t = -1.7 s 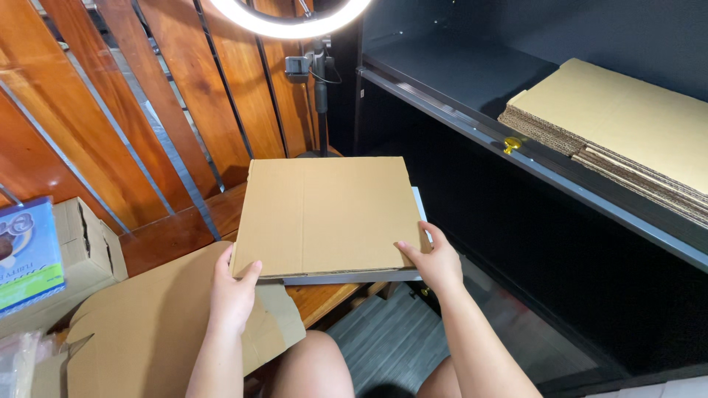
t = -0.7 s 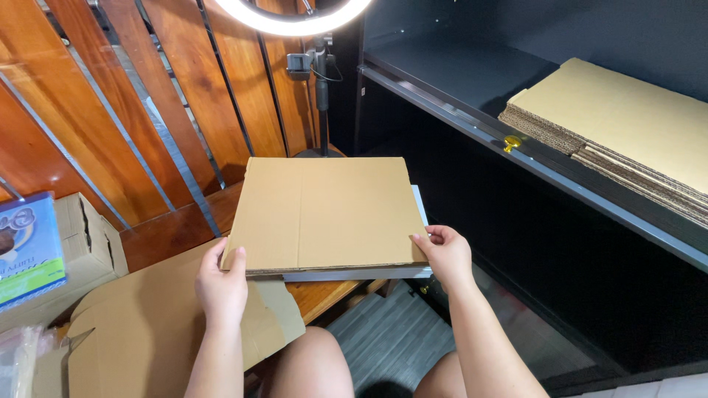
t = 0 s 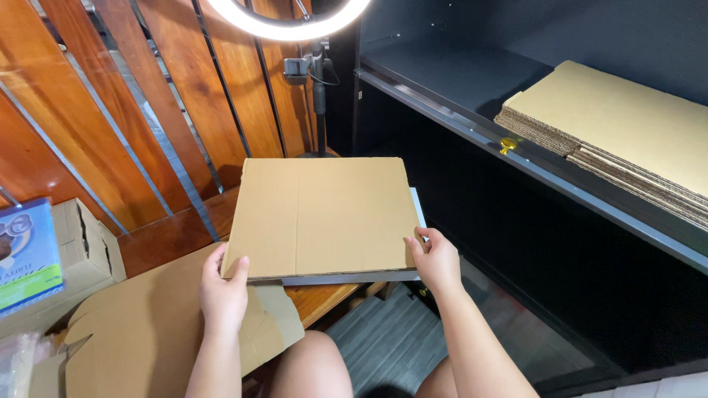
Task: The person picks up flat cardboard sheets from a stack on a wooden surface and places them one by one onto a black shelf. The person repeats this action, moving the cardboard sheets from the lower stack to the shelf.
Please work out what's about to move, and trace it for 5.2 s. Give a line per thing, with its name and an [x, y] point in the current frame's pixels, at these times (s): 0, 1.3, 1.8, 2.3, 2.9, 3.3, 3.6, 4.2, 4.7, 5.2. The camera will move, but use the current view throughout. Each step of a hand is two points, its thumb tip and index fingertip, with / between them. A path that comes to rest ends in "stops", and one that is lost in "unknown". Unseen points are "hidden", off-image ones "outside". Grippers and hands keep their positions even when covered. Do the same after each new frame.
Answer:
flat brown cardboard sheet: [323, 213] [323, 216] [326, 213] [340, 202] [450, 138] [537, 112] [597, 108] [659, 98] [646, 119] [645, 121]
left hand: [243, 260]/[224, 248] [241, 260]/[227, 246] [228, 258]/[222, 245] [226, 255]/[215, 235] [338, 202]/[313, 159] [428, 152]/[419, 110] [487, 121]/[489, 96] [534, 102]/[524, 81] [536, 108]/[525, 92] [530, 112]/[522, 99]
right hand: [409, 239]/[416, 232] [410, 238]/[416, 232] [421, 234]/[427, 225] [465, 214]/[456, 206] [654, 174]/[634, 162] outside outside outside outside outside

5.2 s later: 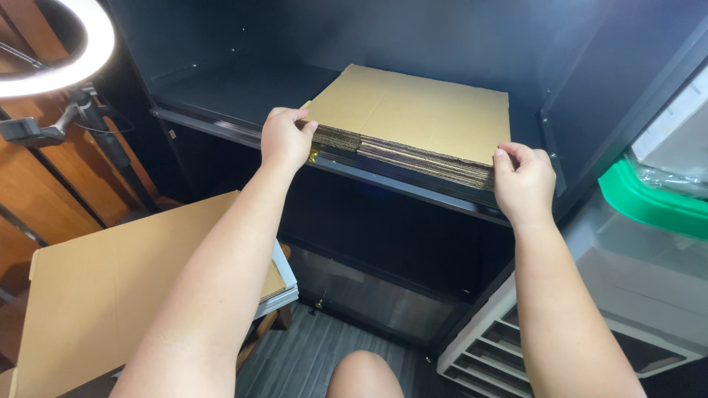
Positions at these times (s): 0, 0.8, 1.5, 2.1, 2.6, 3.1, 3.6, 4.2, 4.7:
flat brown cardboard sheet: [138, 284] [138, 284] [138, 284] [138, 284] [112, 297] [101, 301] stops
left hand: [312, 123]/[304, 112] [303, 142]/[309, 117] [290, 179]/[270, 151] [90, 349]/[54, 343] [46, 379]/[10, 372] [40, 381]/outside stops
right hand: [502, 153]/[503, 147] [501, 166]/[499, 165] [484, 176]/[502, 157] [286, 265]/[287, 247] [243, 288]/[257, 255] [249, 281]/[256, 256] stops

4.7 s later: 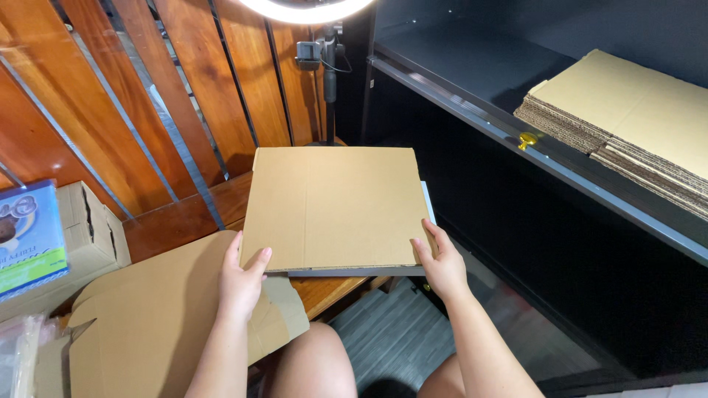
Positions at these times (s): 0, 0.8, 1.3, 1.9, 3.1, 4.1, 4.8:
flat brown cardboard sheet: [334, 206] [336, 207] [337, 202] [336, 200] [408, 160] [698, 96] outside
left hand: [268, 247]/[238, 234] [250, 241]/[239, 233] [246, 235]/[236, 225] [250, 241]/[234, 225] [297, 250]/[271, 208] [511, 126]/[489, 96] [568, 82]/[548, 57]
right hand: [415, 240]/[425, 219] [421, 237]/[436, 232] [431, 230]/[437, 224] [432, 233]/[433, 225] [553, 177]/[543, 162] outside outside

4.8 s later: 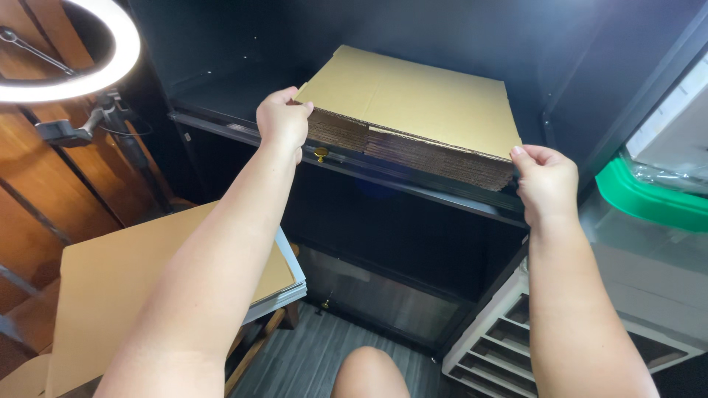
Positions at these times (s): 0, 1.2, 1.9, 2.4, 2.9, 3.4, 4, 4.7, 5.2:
flat brown cardboard sheet: [412, 97] [422, 113] [422, 112] [422, 112] [423, 113] [424, 112] [425, 113] [419, 112] [419, 112]
left hand: [311, 107]/[294, 90] [324, 125]/[318, 116] [318, 129]/[319, 117] [317, 134]/[318, 117] [311, 147]/[321, 121] [305, 151]/[323, 122] [303, 157]/[323, 124] [154, 297]/[134, 279] [79, 364]/[32, 366]
right hand: [515, 147]/[516, 149] [507, 157]/[517, 156] [515, 160]/[515, 159] [517, 164]/[514, 161] [495, 173]/[494, 167] [490, 176]/[495, 170] [485, 181]/[494, 170] [338, 230]/[337, 223] [275, 274]/[293, 253]

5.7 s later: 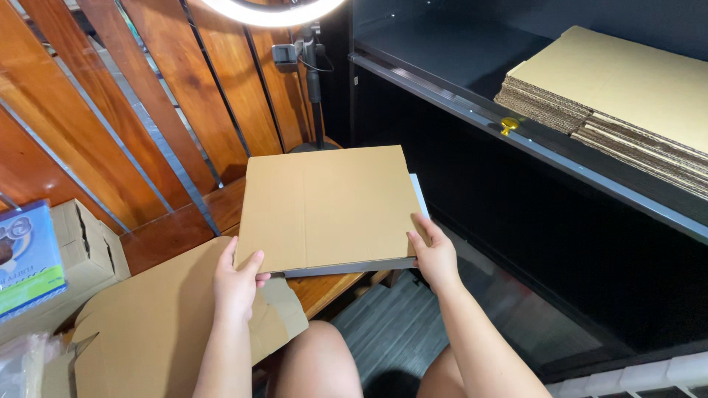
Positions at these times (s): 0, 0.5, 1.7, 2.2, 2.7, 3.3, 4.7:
flat brown cardboard sheet: [326, 208] [327, 209] [325, 207] [326, 207] [320, 199] [342, 180] [706, 64]
left hand: [259, 252]/[234, 240] [259, 253]/[234, 237] [259, 252]/[235, 235] [246, 248]/[232, 239] [229, 247]/[218, 233] [215, 257]/[216, 231] [503, 95]/[500, 70]
right hand: [411, 233]/[416, 215] [409, 230]/[410, 218] [410, 229]/[410, 217] [419, 234]/[425, 226] [420, 229]/[423, 220] [482, 204]/[471, 191] outside

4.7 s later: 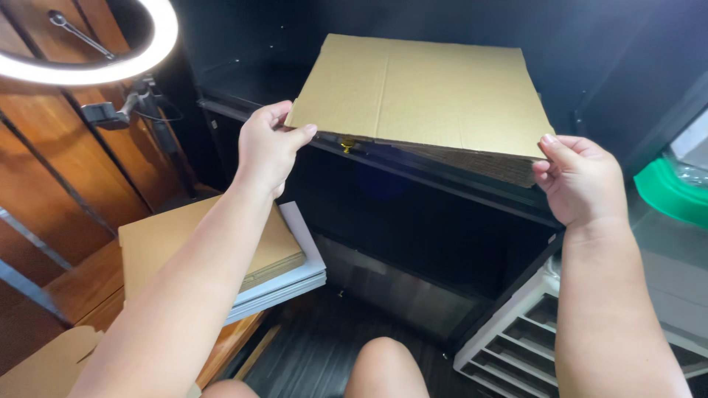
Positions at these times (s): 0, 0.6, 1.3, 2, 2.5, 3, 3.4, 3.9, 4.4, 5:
flat brown cardboard sheet: [420, 92] [454, 83] [458, 95] [455, 101] [457, 103] [454, 103] [454, 103] [453, 108] stops
left hand: [314, 128]/[309, 107] [357, 100]/[339, 80] [358, 107]/[343, 93] [358, 112]/[344, 99] [362, 117]/[347, 103] [409, 155]/[404, 119] [407, 166]/[406, 124] [397, 177]/[401, 128] [295, 279]/[277, 236] [162, 332]/[128, 319]
right hand: [544, 136]/[547, 142] [550, 139]/[546, 140] [543, 152]/[543, 153] [541, 153]/[545, 152] [547, 154]/[542, 149] [499, 165]/[505, 147] [488, 172]/[499, 151] [478, 181]/[496, 152] [447, 191]/[466, 166] [294, 276]/[300, 245]

